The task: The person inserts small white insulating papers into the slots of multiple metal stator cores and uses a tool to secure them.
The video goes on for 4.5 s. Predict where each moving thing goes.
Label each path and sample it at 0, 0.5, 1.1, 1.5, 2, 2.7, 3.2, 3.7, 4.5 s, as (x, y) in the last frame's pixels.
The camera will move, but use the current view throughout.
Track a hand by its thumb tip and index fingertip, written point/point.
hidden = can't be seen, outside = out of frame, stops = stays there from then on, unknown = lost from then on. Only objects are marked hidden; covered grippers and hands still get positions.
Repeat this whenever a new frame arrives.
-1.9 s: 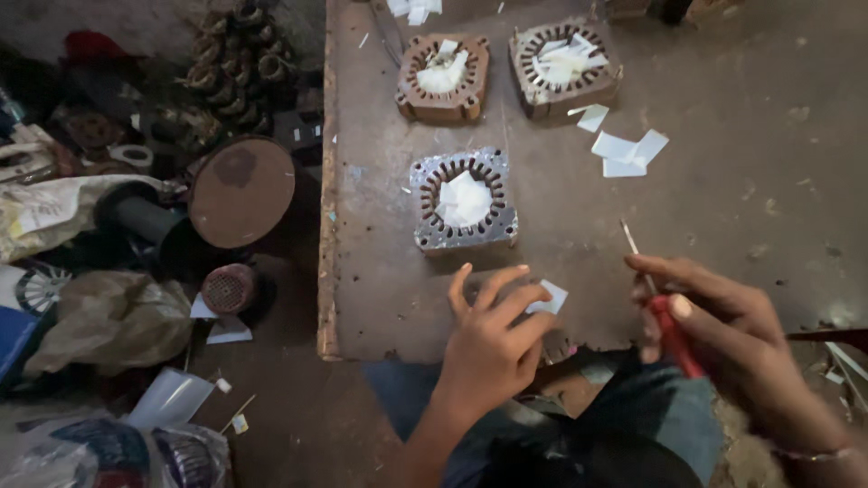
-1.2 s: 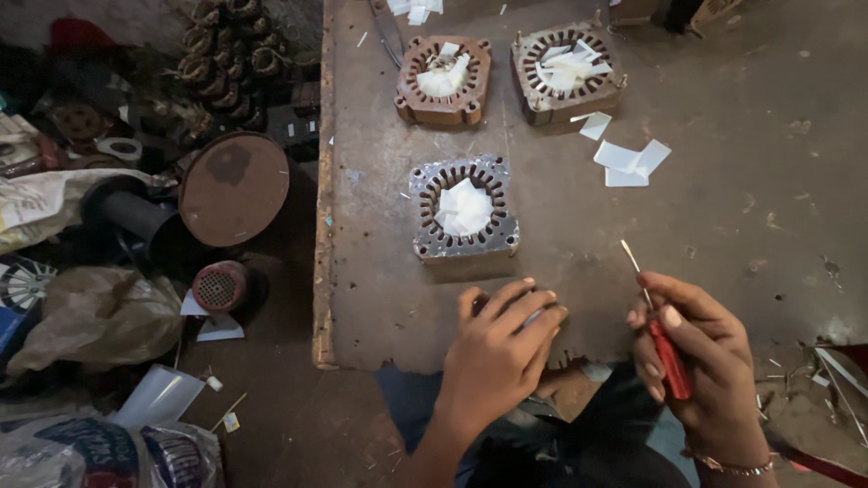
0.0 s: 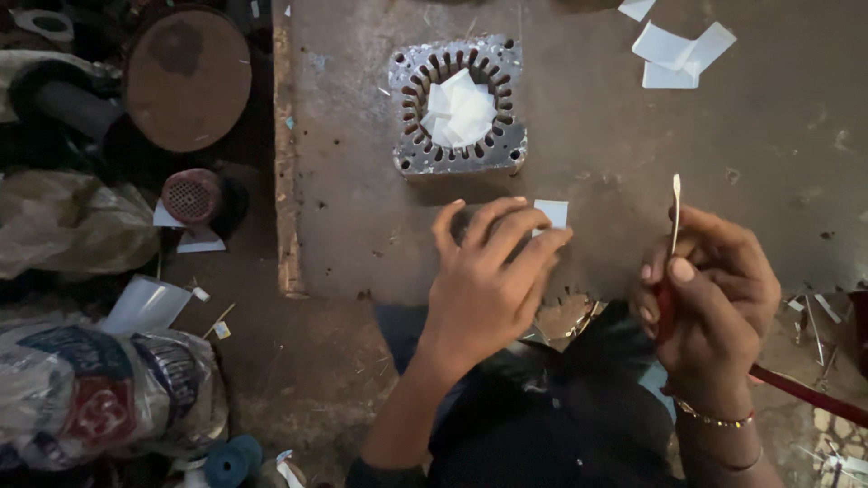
red-handled screwdriver: (669, 271) (667, 275) (647, 270) (636, 268) (620, 279) (626, 278) (701, 233) (702, 230) (709, 238)
small white insulating paper: (549, 217) (553, 236) (550, 232) (550, 236) (554, 239) (557, 236) hidden hidden hidden
left hand: (548, 262)/(562, 240) (551, 264)/(557, 238) (539, 272)/(561, 240) (550, 288)/(570, 248) (532, 299)/(561, 258) (565, 289)/(560, 243) (472, 61)/(474, 35) (577, 112)/(611, 67) (635, 120)/(616, 60)
right hand: (681, 263)/(677, 224) (679, 266)/(672, 230) (651, 245)/(622, 202) (652, 306)/(617, 248) (652, 325)/(597, 260) (666, 309)/(610, 269) (701, 223)/(699, 198) (707, 226)/(704, 201) (715, 232)/(712, 211)

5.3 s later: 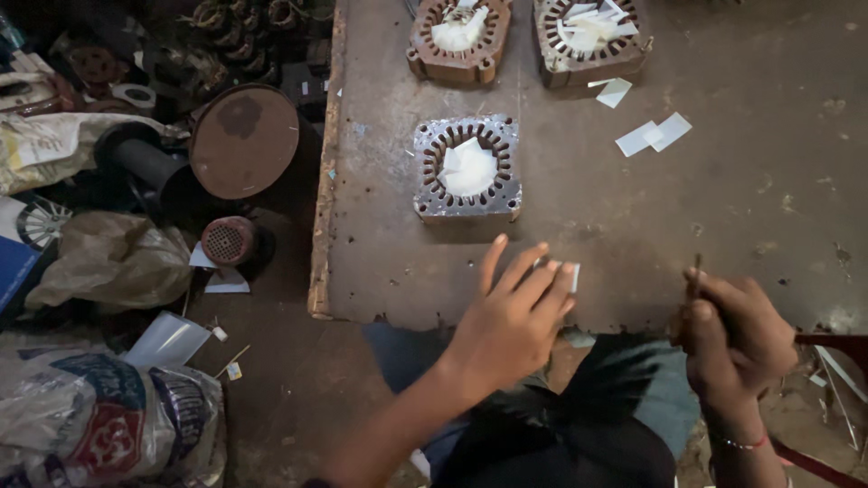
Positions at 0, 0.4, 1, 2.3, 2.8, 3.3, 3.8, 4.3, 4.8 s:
red-handled screwdriver: (693, 305) (623, 307) (622, 327) (629, 331) (625, 345) (672, 311) (675, 312) (742, 307) (728, 306)
small white insulating paper: (564, 277) (560, 286) (562, 289) (561, 307) (560, 297) (549, 322) hidden hidden hidden
small white insulating paper: (639, 138) (639, 138) (639, 138) (639, 138) (639, 138) (639, 138) (639, 138) (649, 145) (574, 284)
left hand: (566, 306)/(569, 268) (567, 338)/(573, 298) (563, 344)/(565, 303) (553, 355)/(573, 323) (561, 340)/(569, 304) (530, 310)/(545, 312) (452, 178)/(479, 155) (624, 210)/(662, 153) (565, 302)/(579, 275)
right hand: (698, 292)/(697, 275) (644, 357)/(603, 288) (645, 372)/(601, 298) (656, 365)/(611, 310) (656, 366)/(602, 317) (685, 309)/(663, 281) (682, 308)/(673, 289) (759, 293)/(756, 285) (735, 289)/(723, 277)

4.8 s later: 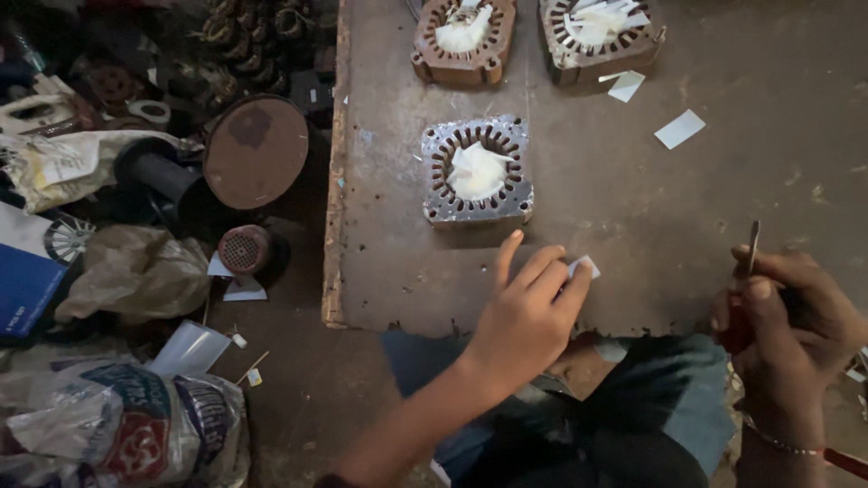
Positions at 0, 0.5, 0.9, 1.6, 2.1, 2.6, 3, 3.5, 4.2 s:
red-handled screwdriver: (747, 287) (677, 317) (643, 314) (648, 318) (661, 356) (674, 397) (632, 325) (627, 341) (690, 293)
small white insulating paper: (580, 271) (584, 289) (586, 293) (587, 286) (574, 289) (561, 291) (564, 294) hidden hidden
left hand: (572, 290)/(586, 261) (591, 340)/(601, 297) (593, 334)/(605, 300) (581, 336)/(590, 298) (589, 333)/(582, 289) (564, 332)/(565, 297) (568, 344)/(572, 307) (572, 341)/(565, 297) (463, 149)/(487, 128)
right hand: (756, 269)/(741, 256) (678, 319)/(656, 287) (682, 364)/(627, 294) (677, 368)/(626, 298) (679, 372)/(611, 318) (691, 413)/(649, 373) (664, 358)/(609, 307) (674, 375)/(603, 323) (691, 293)/(671, 263)

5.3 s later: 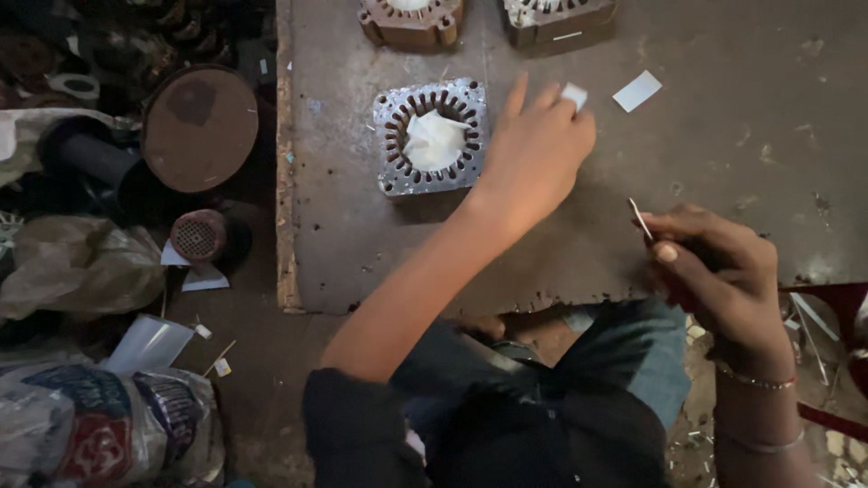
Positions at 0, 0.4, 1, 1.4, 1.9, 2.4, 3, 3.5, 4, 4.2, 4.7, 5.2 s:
red-handled screwdriver: (655, 252) (664, 248) (675, 245) (687, 246) (728, 238) (713, 256) (604, 300) (597, 305) (590, 412) (589, 378) (601, 375) (600, 341)
small white insulating paper: (636, 91) (636, 91) (636, 91) (636, 91) (640, 108) (530, 262) (537, 273) (529, 261) (532, 281) (517, 267) (534, 270) (530, 272)
small white insulating paper: (574, 98) (535, 263) (500, 213) (474, 175) (436, 120) stops
left hand: (557, 147)/(574, 127) (542, 309)/(530, 279) (414, 106)/(436, 91) (423, 126)/(449, 92) (608, 152)/(646, 106) (533, 311)/(551, 275) (530, 308)/(547, 287) (547, 308)/(543, 261) (527, 304)/(534, 273) (527, 302)/(540, 277) (510, 294)/(534, 273) (518, 302)/(540, 279)
right hand: (659, 245)/(645, 221) (666, 240)/(654, 222) (677, 223)/(662, 217) (694, 232)/(677, 225) (746, 224)/(723, 220) (730, 243)/(708, 232) (637, 330)/(577, 278) (643, 333)/(568, 281) (597, 421)/(581, 387) (589, 373)/(580, 359) (599, 360)/(590, 359) (618, 357)/(599, 325)

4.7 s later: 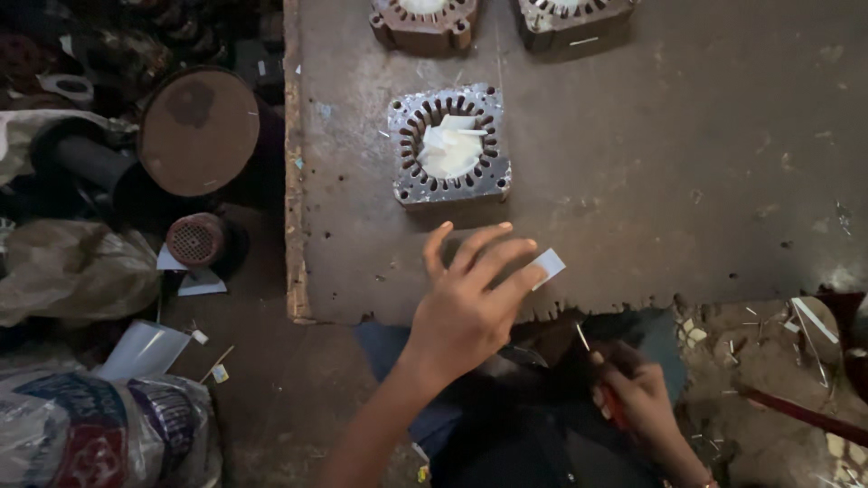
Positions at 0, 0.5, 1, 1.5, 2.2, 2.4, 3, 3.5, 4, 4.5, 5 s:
red-handled screwdriver: (599, 373) (603, 339) (608, 288) (627, 277) (653, 261) (658, 254) (654, 236) (650, 238) (657, 245) (659, 238) (652, 246)
bunch of white insulating papers: (450, 148) (450, 148) (450, 148) (450, 148) (450, 148) (450, 148) (440, 106) hidden hidden hidden (588, 100)
left hand: (519, 292)/(544, 271) (527, 301)/(550, 278) (536, 310)/(549, 283) (530, 309)/(542, 288) (503, 252)/(514, 250) (452, 99)/(454, 96) (475, 121)/(454, 110) (486, 121)/(453, 121) (487, 118)/(455, 136) (608, 69)/(582, 77) (630, 118)/(623, 70)
right hand: (598, 358)/(588, 357) (625, 354)/(608, 323) (628, 313)/(587, 263) (621, 352)/(572, 276) (663, 260)/(644, 234) (659, 250)/(646, 227) (657, 229)/(649, 216) (652, 228)/(643, 218) (658, 232)/(649, 222) (666, 223)/(654, 216) (657, 232)/(647, 222)

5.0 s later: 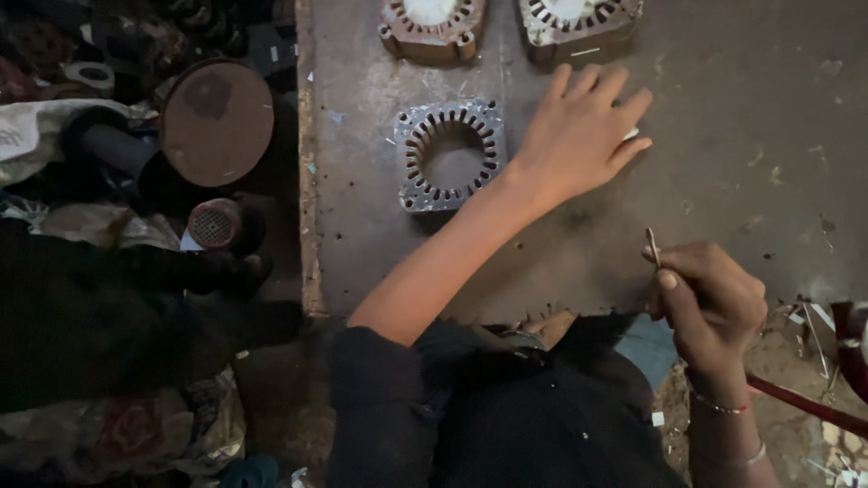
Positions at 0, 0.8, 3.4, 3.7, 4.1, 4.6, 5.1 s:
red-handled screwdriver: (659, 274) (728, 166) (730, 177) stops
silver stator core: (452, 157) (446, 161) (431, 206) stops
bunch of white insulating papers: (604, 136) (560, 140) stops
large metal scissors: hidden hidden hidden hidden (636, 323) (625, 344) (614, 337)
left hand: (644, 143)/(640, 94) (510, 204)/(466, 166) (602, 176)/(596, 149) (601, 183)/(589, 157) (589, 185)/(595, 153) (589, 197)/(601, 168) (591, 198)/(616, 184)
right hand: (665, 264)/(656, 253) (622, 220)/(659, 145) (813, 388)/(851, 365) (736, 402)/(737, 374) (619, 379)/(611, 362) (656, 422)/(594, 377) (635, 409)/(584, 364)

